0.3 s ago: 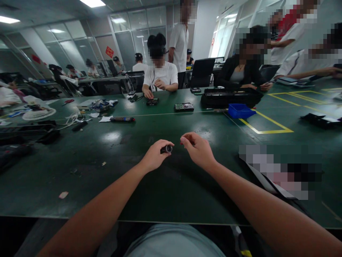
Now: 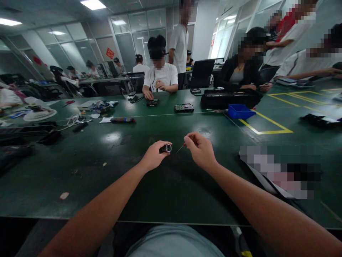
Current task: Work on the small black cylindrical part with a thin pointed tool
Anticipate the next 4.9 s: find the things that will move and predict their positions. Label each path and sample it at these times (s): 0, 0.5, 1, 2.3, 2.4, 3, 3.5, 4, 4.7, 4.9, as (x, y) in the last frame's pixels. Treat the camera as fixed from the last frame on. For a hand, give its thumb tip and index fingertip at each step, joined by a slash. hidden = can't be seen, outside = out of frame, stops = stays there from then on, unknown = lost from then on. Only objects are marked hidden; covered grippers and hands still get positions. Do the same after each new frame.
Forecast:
right hand: (185, 138)/(185, 141) (192, 135)/(189, 136) (187, 138)/(186, 137) (181, 142)/(184, 145) (182, 142)/(184, 144) (187, 139)/(183, 139) (186, 136)/(183, 138) (191, 131)/(189, 137) (189, 134)/(186, 138) (183, 138)/(189, 146)

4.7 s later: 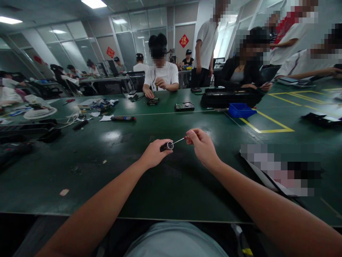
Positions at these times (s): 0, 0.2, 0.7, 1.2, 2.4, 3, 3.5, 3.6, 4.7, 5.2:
right hand: (189, 130)/(187, 135) (184, 134)/(189, 143) (185, 138)/(183, 138) (187, 136)/(183, 135) (185, 137)/(183, 138) (190, 131)/(186, 134) (193, 128)/(191, 133) (192, 130)/(189, 134) (184, 134)/(188, 140) (186, 135)/(184, 139)

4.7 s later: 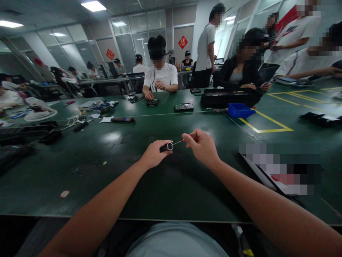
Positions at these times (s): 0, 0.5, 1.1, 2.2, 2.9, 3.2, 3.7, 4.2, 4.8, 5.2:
right hand: (183, 135)/(187, 140) (185, 135)/(183, 140) (188, 135)/(185, 132) (191, 130)/(189, 134) (190, 132)/(188, 135) stops

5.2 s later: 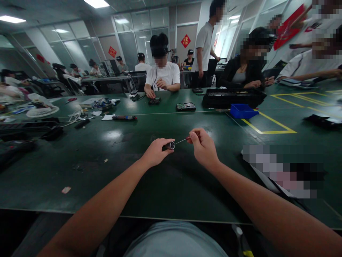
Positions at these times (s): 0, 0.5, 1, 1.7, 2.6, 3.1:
black cylindrical part: (168, 146) (168, 147) (168, 148) (163, 142) (166, 156) (167, 157)
small round silver-rimmed end cap: (173, 145) (172, 146) (173, 147) (173, 165) (173, 161) (173, 159)
left hand: (172, 151)/(175, 141) (172, 151)/(175, 142) (172, 152)/(175, 143) (172, 144)/(171, 143) (172, 162)/(172, 159) (172, 162)/(174, 155)

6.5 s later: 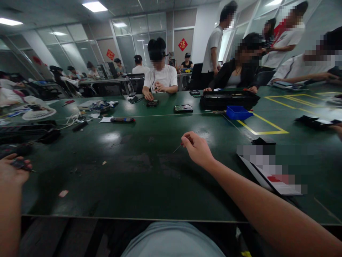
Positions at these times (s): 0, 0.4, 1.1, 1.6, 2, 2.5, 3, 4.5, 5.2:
black cylindrical part: hidden hidden (139, 134) (165, 147) (162, 144) (164, 145) stops
right hand: (183, 138)/(182, 141) (183, 138)/(182, 141) (184, 137)/(183, 138) (181, 139)/(182, 141) (184, 137)/(183, 136) (185, 137)/(184, 136) (181, 138)/(185, 143) (188, 132)/(185, 136) (184, 136)/(182, 138)

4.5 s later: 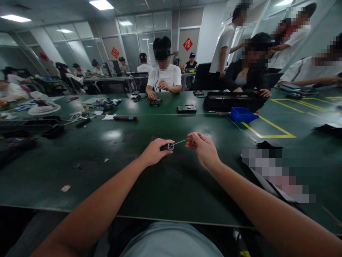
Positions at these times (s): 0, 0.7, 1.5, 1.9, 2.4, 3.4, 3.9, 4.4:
right hand: (192, 132)/(188, 136) (188, 136)/(186, 138) (186, 139)/(185, 142) (188, 137)/(184, 139) (189, 136)/(186, 135) (192, 133)/(188, 136) (189, 136)/(186, 137) (188, 138)/(184, 138)

